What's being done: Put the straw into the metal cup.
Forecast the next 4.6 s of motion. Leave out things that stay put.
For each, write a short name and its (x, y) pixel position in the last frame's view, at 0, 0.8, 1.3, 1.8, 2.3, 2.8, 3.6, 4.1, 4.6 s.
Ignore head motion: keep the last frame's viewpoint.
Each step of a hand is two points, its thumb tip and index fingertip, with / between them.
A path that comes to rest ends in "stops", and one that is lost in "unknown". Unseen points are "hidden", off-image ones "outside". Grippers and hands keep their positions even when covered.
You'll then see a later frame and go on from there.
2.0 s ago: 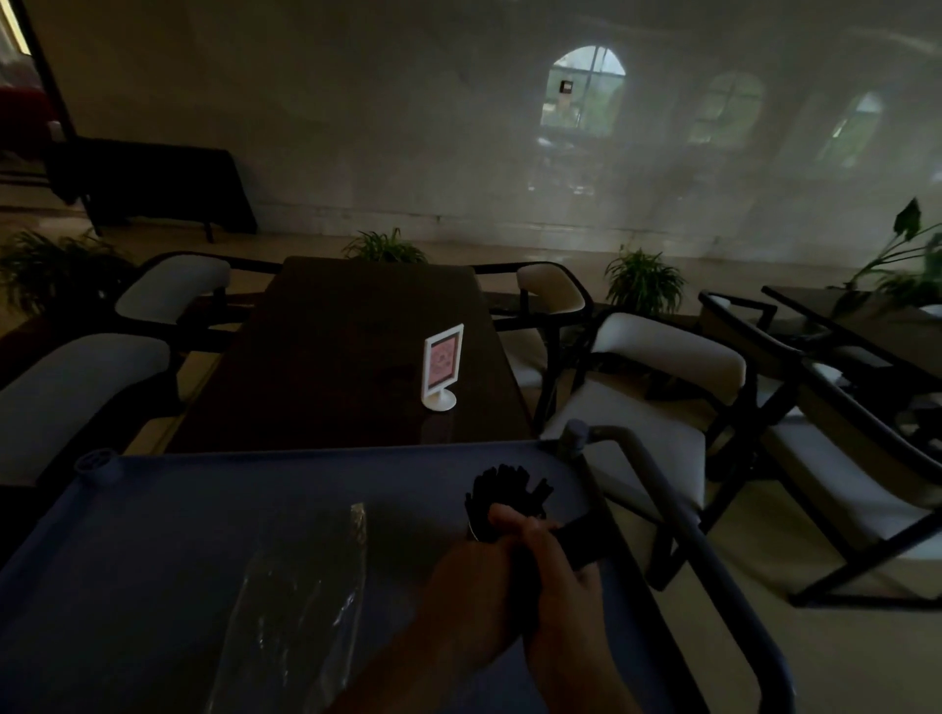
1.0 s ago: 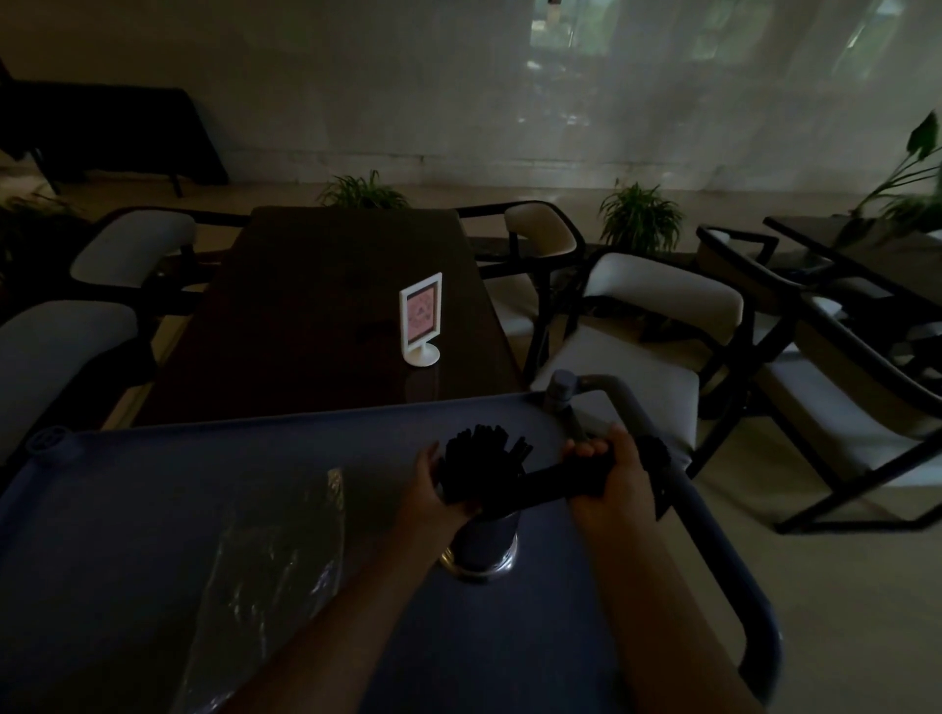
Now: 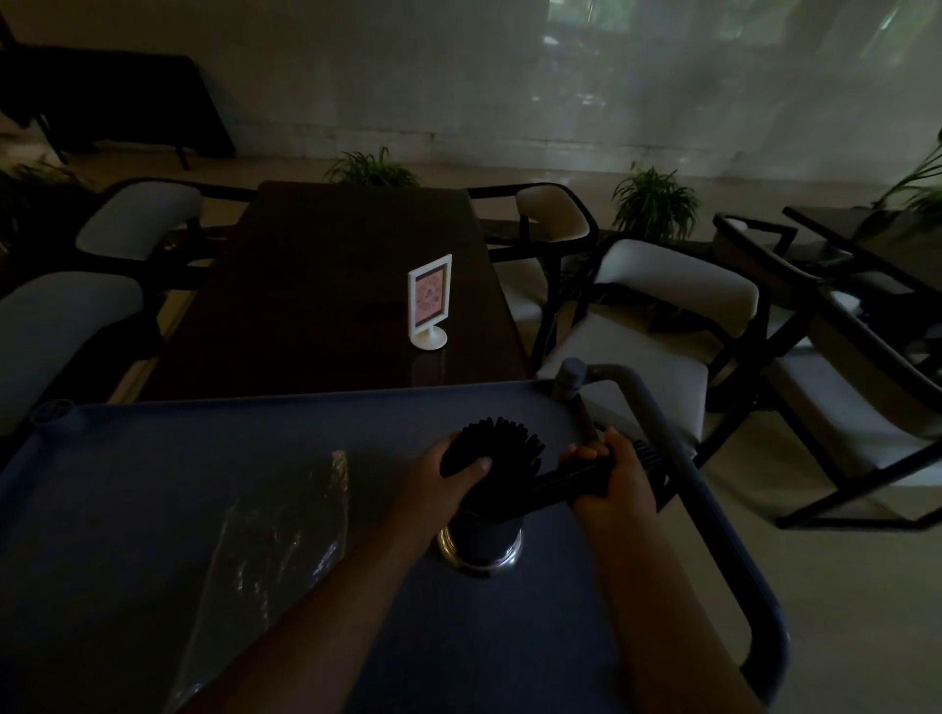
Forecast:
bundle of black straws: (567, 483) (519, 465) (485, 468) (473, 478) (501, 485) (500, 471) (496, 457) (496, 439) (493, 434)
metal cup: (483, 534) (483, 534) (483, 534) (483, 534) (483, 534) (483, 534) (487, 532) (489, 512) (488, 512)
left hand: (488, 458)/(481, 433) (485, 467)/(486, 450) (476, 468)/(479, 457) (496, 494)/(484, 448) (502, 551)/(483, 449) (500, 519)/(482, 446) (493, 494)/(486, 440) (493, 471)/(490, 439) (495, 463)/(489, 435)
right hand: (600, 427)/(606, 448) (487, 467)/(505, 438) (479, 461)/(492, 393) (467, 470)/(483, 413) (476, 527)/(495, 467) (488, 490)/(497, 452) (491, 486)/(493, 456) (490, 466)/(494, 442) (490, 463)/(495, 437)

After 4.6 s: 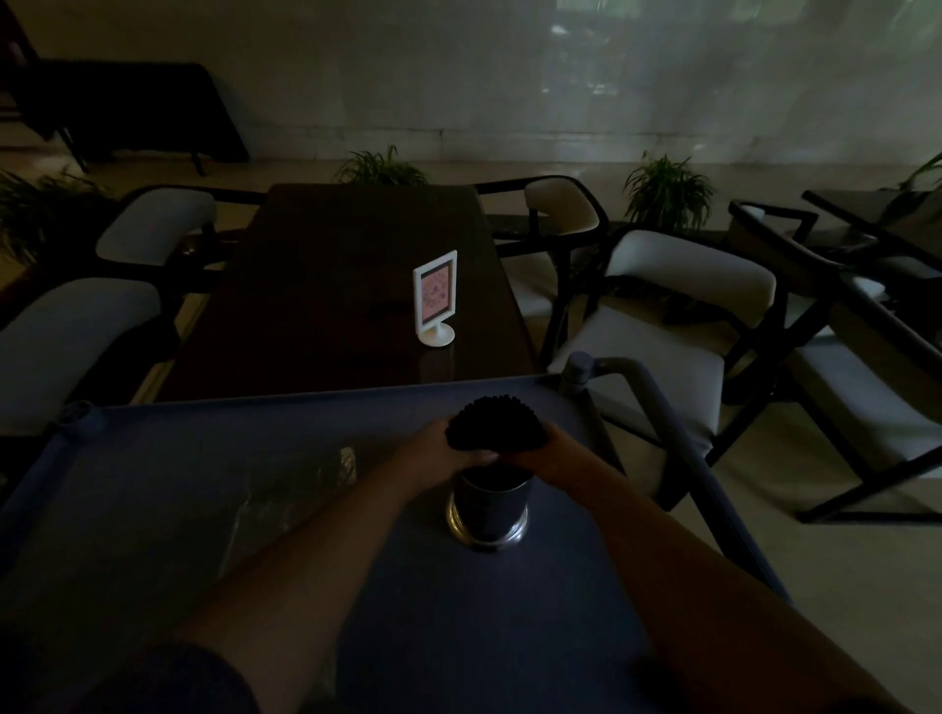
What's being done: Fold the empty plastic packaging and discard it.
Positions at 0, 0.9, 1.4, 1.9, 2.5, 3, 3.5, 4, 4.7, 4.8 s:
clear plastic packaging: (283, 523) (285, 592) (275, 581) (283, 577) (265, 588) (297, 477) (310, 520) (308, 549) (301, 549) (297, 561)
left hand: (498, 457)/(492, 430) (273, 631)/(283, 625) (208, 613)/(201, 617) (224, 589)/(220, 595) (202, 596)/(206, 602) (225, 517)/(239, 502) unknown
right hand: (494, 458)/(500, 432) (531, 593)/(526, 597) (371, 600)/(370, 623) (341, 572)/(349, 580) (347, 585)/(327, 583) (386, 494)/(363, 484) (391, 487)/(383, 482) (382, 483)/(374, 497) (353, 516)/(340, 529) (355, 521)/(340, 543)

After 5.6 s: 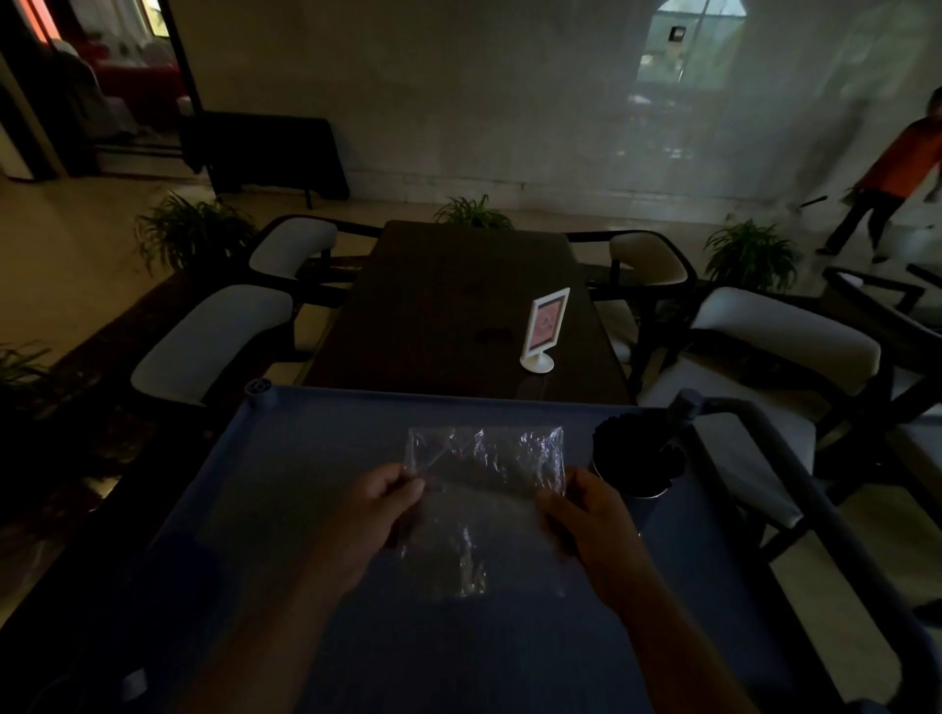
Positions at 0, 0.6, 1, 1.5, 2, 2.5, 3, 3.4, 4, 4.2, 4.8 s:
clear plastic packaging: (484, 508) (491, 497) (488, 526) (482, 546) (451, 604) (466, 561) (485, 564) (488, 546) (479, 592) (478, 591) (467, 580)
left hand: (423, 485)/(433, 490) (424, 495)/(415, 494) (410, 506)/(419, 503) (428, 531)/(413, 526) (465, 597)/(462, 596) (473, 558)/(464, 527) (449, 558)/(458, 556) (454, 554)/(465, 532) (443, 557)/(453, 567) (467, 557)/(465, 560) (455, 576)/(457, 543)
right hand: (539, 494)/(540, 496) (554, 499)/(540, 482) (558, 507)/(547, 507) (529, 541)/(533, 505) (506, 560)/(488, 498) (487, 545)/(464, 560) (499, 568)/(502, 570) (506, 548)/(497, 532) (513, 562)/(498, 565) (516, 567)/(498, 565) (488, 580)/(496, 535)

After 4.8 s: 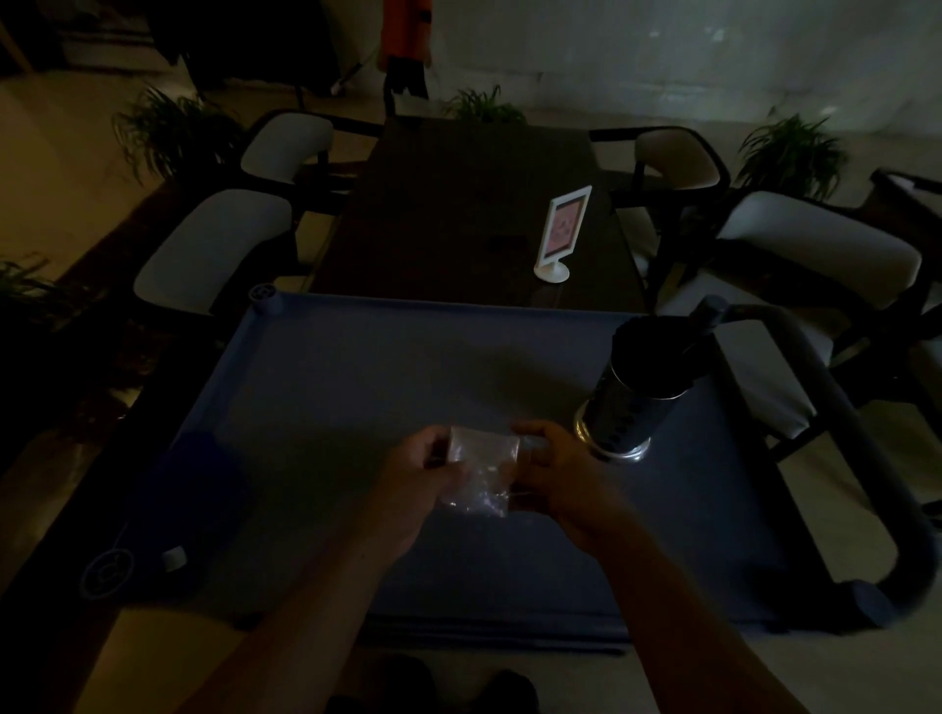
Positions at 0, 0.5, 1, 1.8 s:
clear plastic packaging: (481, 471) (463, 441) (404, 475) outside
left hand: (470, 467)/(471, 438) (442, 429)/(440, 433) (381, 487)/(388, 475) outside
right hand: (502, 472)/(510, 432) (493, 422)/(521, 393) (426, 478)/(420, 476) outside

